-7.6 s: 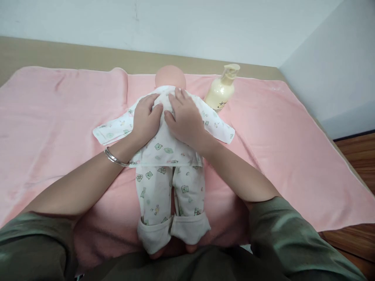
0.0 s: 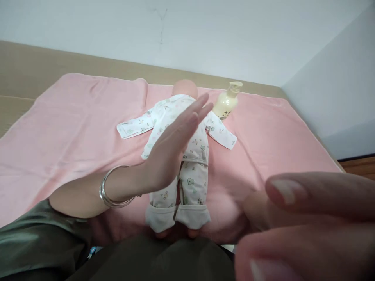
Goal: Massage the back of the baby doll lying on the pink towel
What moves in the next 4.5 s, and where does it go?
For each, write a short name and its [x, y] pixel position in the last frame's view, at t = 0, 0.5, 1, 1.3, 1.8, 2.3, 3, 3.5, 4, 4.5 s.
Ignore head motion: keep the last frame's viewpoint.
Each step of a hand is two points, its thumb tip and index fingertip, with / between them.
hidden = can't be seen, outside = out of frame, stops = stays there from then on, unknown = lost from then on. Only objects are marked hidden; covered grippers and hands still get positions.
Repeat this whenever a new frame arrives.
left hand: [194, 114]/[214, 96] [175, 91]/[177, 83] [180, 108]/[184, 103] [172, 109]/[177, 102] [171, 109]/[176, 103] [171, 109]/[176, 103] [171, 109]/[176, 102] [174, 111]/[179, 103] [175, 107]/[176, 101] [177, 108]/[178, 100]

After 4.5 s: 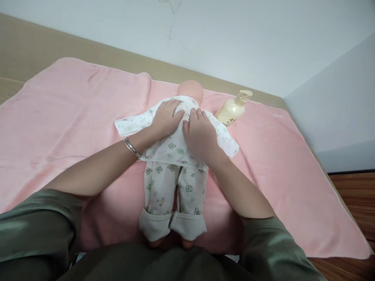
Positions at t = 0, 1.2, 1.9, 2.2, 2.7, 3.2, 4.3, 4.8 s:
left hand: [182, 110]/[182, 101] [182, 110]/[182, 103] [182, 107]/[183, 109] [186, 116]/[186, 107] [182, 109]/[184, 105] stops
right hand: [186, 118]/[192, 108] [189, 112]/[195, 103] [188, 119]/[187, 118] [191, 109]/[192, 107] [188, 113]/[188, 108] [187, 114]/[190, 107] [188, 112]/[193, 102] [189, 111]/[194, 102]

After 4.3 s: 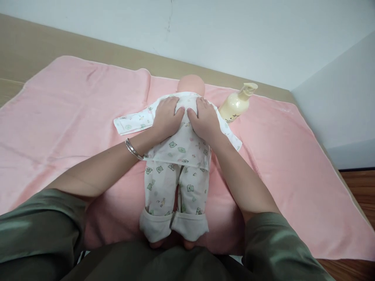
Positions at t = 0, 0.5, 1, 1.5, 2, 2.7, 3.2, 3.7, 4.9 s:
left hand: [181, 106]/[181, 100] [181, 106]/[181, 100] [186, 116]/[185, 102] [183, 111]/[185, 101] [181, 105]/[182, 98] stops
right hand: [189, 108]/[194, 98] [189, 107]/[195, 98] [191, 109]/[196, 98] [190, 112]/[195, 100] [184, 119]/[190, 104] [186, 117]/[192, 104] [191, 108]/[197, 97] [191, 109]/[196, 98] [188, 112]/[193, 99]

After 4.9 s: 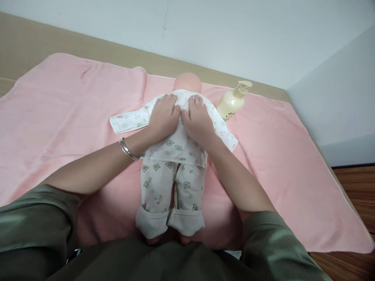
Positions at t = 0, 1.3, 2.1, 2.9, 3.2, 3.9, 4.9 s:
right hand: [184, 110]/[189, 97] [182, 117]/[184, 103] [183, 114]/[187, 104] [179, 114]/[176, 102] [182, 111]/[180, 94] [180, 116]/[174, 100] [242, 73]/[258, 40]

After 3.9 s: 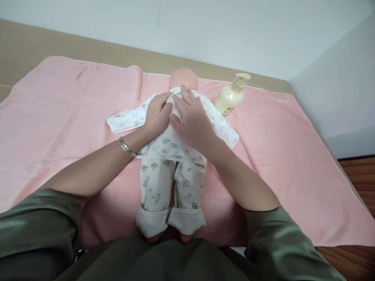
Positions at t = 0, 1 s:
right hand: [176, 114]/[170, 97] [240, 65]/[256, 29]

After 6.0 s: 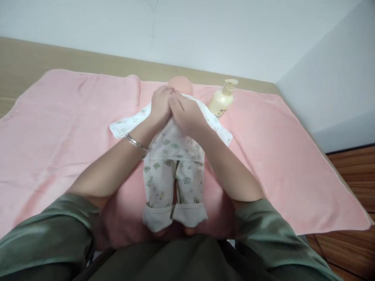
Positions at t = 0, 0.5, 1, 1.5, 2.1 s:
left hand: [171, 90]/[177, 93] [171, 104]/[177, 98] [164, 108]/[171, 102] stops
right hand: [169, 93]/[163, 101] [177, 106]/[173, 95] [173, 117]/[175, 102] [173, 116]/[178, 100] [177, 114]/[181, 99]

